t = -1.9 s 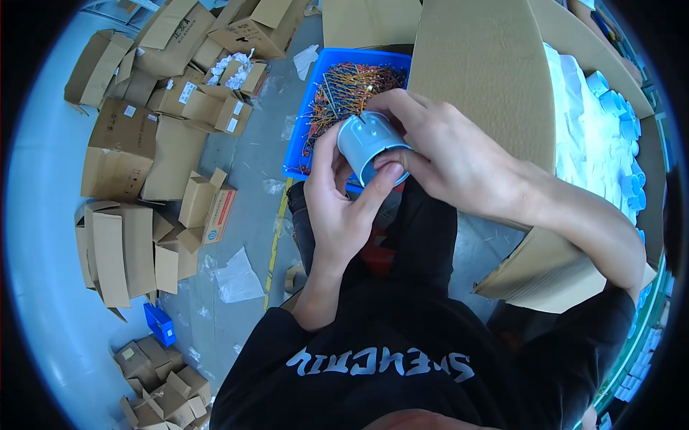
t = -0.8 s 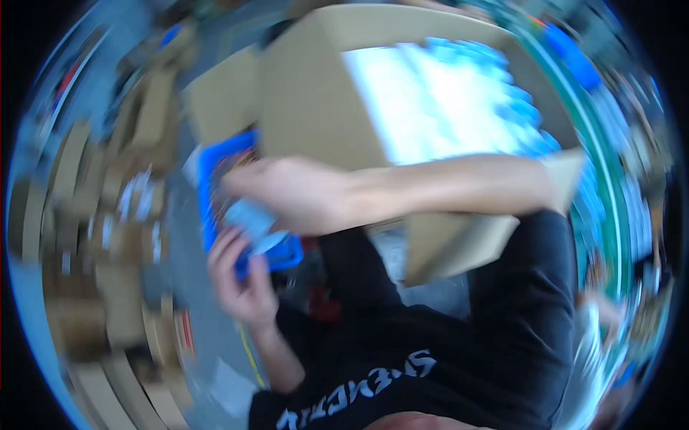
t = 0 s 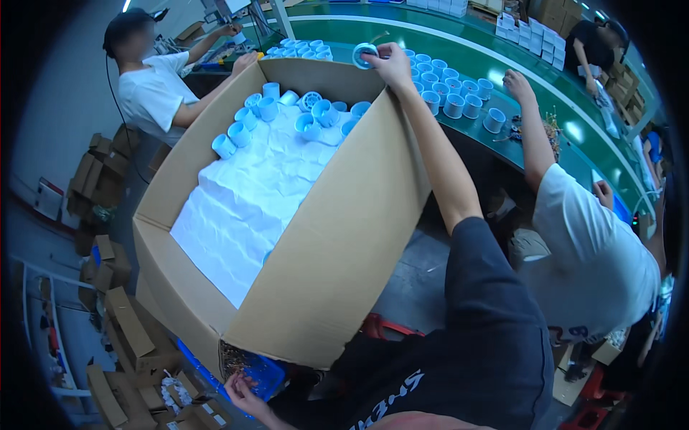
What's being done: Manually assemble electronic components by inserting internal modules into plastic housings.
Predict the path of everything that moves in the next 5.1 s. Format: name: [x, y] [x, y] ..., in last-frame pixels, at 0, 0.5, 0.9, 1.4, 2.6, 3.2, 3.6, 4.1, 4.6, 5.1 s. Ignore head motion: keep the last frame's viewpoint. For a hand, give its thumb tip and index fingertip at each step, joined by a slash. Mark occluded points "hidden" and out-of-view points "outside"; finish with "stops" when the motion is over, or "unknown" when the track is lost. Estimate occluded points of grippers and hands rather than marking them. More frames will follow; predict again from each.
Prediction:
light blue plastic housing: [365, 56] [394, 51] [400, 56] hidden hidden hidden hidden hidden hidden hidden
light blue plastic housing: [224, 145] [224, 145] [224, 145] [224, 145] [185, 180] [208, 416] [255, 416] [259, 368] [269, 375] [259, 375]
left hand: [237, 379]/[234, 373] [240, 384]/[241, 382] [265, 391]/[261, 387] [288, 382]/[290, 379] [289, 415]/[292, 411] [203, 419]/[195, 400] [241, 404]/[246, 404] [252, 357]/[252, 359] [259, 363]/[258, 360] [248, 366]/[257, 362]
right hand: [358, 56]/[373, 47] [389, 50]/[402, 53] [392, 47]/[408, 54] [218, 150]/[231, 139] [189, 184]/[188, 169] [222, 403]/[214, 406] [205, 393]/[199, 390] [213, 392]/[206, 387] [220, 384]/[212, 384] [219, 385]/[205, 388]

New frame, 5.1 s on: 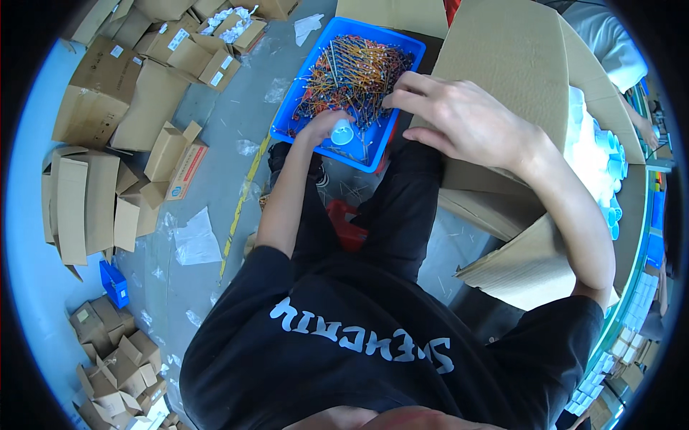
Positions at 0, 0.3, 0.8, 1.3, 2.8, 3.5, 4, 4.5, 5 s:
light blue plastic housing: [342, 132] [348, 162] [349, 128] [361, 117] [360, 103] [360, 96] [354, 95] [357, 100] [348, 105]
small circuit module with orange wire: hidden [389, 132] [433, 67] [409, 107] [403, 112] [390, 101] [387, 91] [384, 97] [375, 101]
left hand: [352, 117]/[356, 125] [352, 125]/[385, 141] [329, 103]/[362, 105] [324, 100]/[344, 88] [308, 88]/[355, 64] [348, 86]/[366, 62] [333, 83]/[356, 59] [337, 85]/[357, 58] [317, 86]/[347, 69]
right hand: [415, 131]/[398, 101] [410, 127]/[397, 99] [427, 85]/[425, 72] [411, 116]/[408, 102] [395, 129]/[404, 106] [401, 109]/[398, 88] [397, 106]/[390, 84] [390, 115]/[392, 95] [383, 125]/[390, 105]

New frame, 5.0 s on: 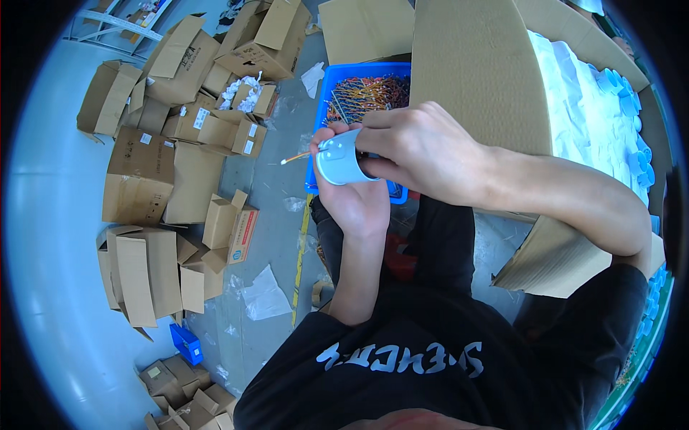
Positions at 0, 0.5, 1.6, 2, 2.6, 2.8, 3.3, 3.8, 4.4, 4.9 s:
light blue plastic housing: [346, 158] [347, 161] [361, 159] [341, 154] [338, 135] [338, 159] [445, 256] [546, 337] [646, 278] [646, 275]
left hand: [311, 153]/[327, 133] [323, 148]/[326, 120] [309, 141]/[340, 111] [298, 154]/[323, 124] [316, 142]/[309, 118] [290, 140]/[295, 125] [426, 222]/[429, 202] [499, 337]/[519, 332] [467, 306]/[475, 306] [464, 290]/[471, 290]
right hand: [371, 169]/[370, 150] [368, 177]/[360, 152] [372, 169]/[359, 130] [355, 171]/[342, 127] [346, 151]/[336, 113] [347, 179]/[327, 143] [450, 274]/[465, 263] [539, 330]/[573, 334] [650, 276]/[644, 279] [647, 270]/[641, 288]

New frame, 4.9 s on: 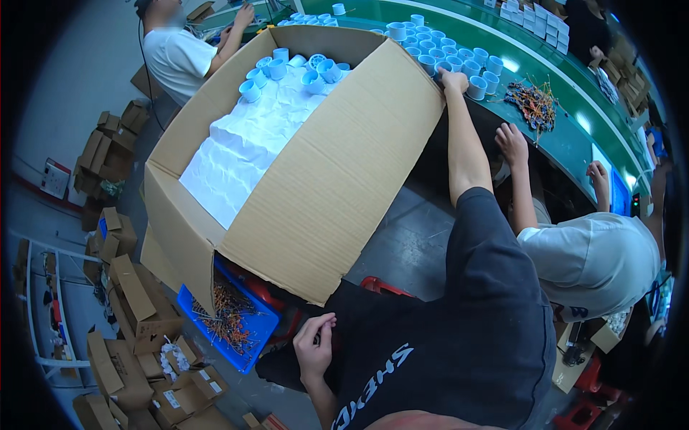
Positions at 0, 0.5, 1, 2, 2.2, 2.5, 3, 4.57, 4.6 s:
strip of wired circuit modules: hidden hidden [253, 323] [252, 312] [255, 323] [261, 339] [257, 352] [248, 323] [250, 325]
left hand: [328, 321]/[332, 315] [329, 323]/[333, 317] [308, 350]/[300, 349] [309, 364]/[298, 382] [296, 366]/[287, 376] [247, 342]/[249, 338] [251, 353]/[257, 351] [247, 328]/[249, 326] [247, 328]/[249, 325]
right hand: [437, 70]/[457, 78] [449, 85]/[460, 89] [335, 266]/[338, 264] [263, 310]/[260, 301] [266, 315]/[262, 316] [281, 327]/[270, 329] [265, 352]/[261, 346] [256, 324]/[251, 314] [257, 326]/[252, 316]

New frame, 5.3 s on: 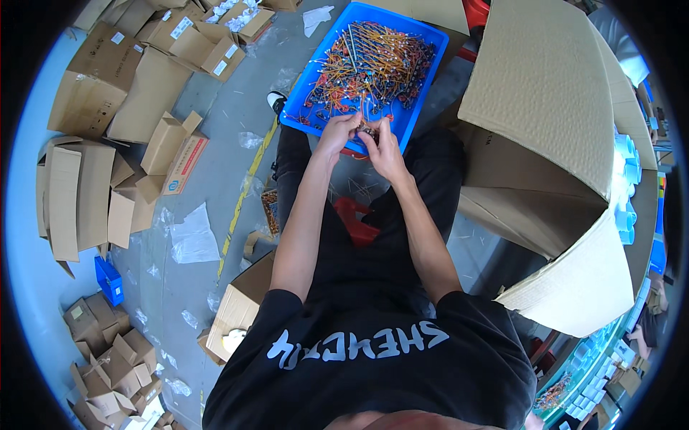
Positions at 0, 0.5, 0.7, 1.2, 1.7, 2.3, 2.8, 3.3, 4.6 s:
strip of wired circuit modules: [367, 129] [377, 128] [371, 130] [374, 116] [368, 124] [371, 130] [390, 121] hidden hidden
cluster of wired circuit modules: hidden hidden hidden hidden hidden hidden hidden [382, 92] [363, 139]
left hand: [362, 114]/[367, 124] [366, 118]/[364, 121] [358, 115]/[363, 123] [364, 116]/[361, 112] [359, 118]/[363, 119] [365, 122]/[367, 123] [352, 128]/[349, 120] [326, 181]/[332, 176] [348, 138]/[353, 136]
right hand: [360, 134]/[373, 128] [366, 130]/[373, 116] [363, 132]/[369, 122] [373, 122]/[375, 115] [373, 123]/[368, 118] [375, 123]/[370, 121] [387, 119]/[386, 113] [379, 97]/[404, 87] [368, 137]/[367, 130]

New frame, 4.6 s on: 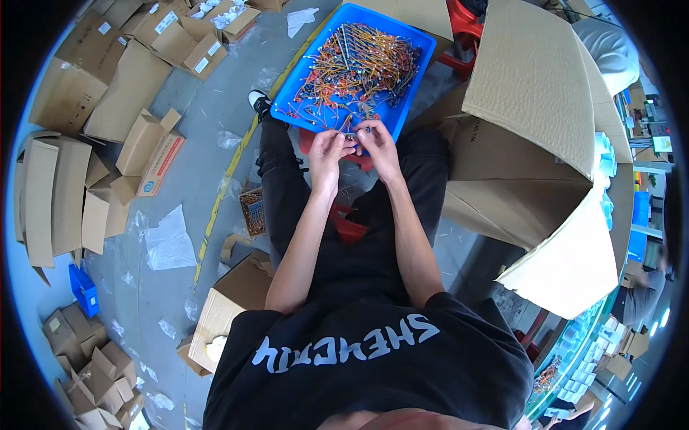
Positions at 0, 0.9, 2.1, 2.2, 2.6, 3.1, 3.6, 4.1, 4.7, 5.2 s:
cluster of wired circuit modules: [353, 134] [350, 104] [358, 138] [358, 144] [366, 139] [364, 122] [376, 115] [366, 119] stops
left hand: [339, 133]/[342, 132] [340, 115]/[342, 106] [358, 143]/[354, 136] [357, 146]/[353, 139] [367, 141]/[365, 132] [359, 121]/[356, 117] [344, 109]/[339, 96] [366, 123]/[361, 116] [365, 118]/[357, 110] [364, 126]/[360, 121]
right hand: [358, 132]/[357, 126] [364, 103]/[361, 97] [354, 145]/[357, 140] [358, 147]/[361, 143] [365, 146]/[368, 143] [364, 127]/[370, 129] [367, 119]/[374, 101] [371, 129]/[373, 119] [373, 121]/[374, 116] [371, 124]/[372, 121]

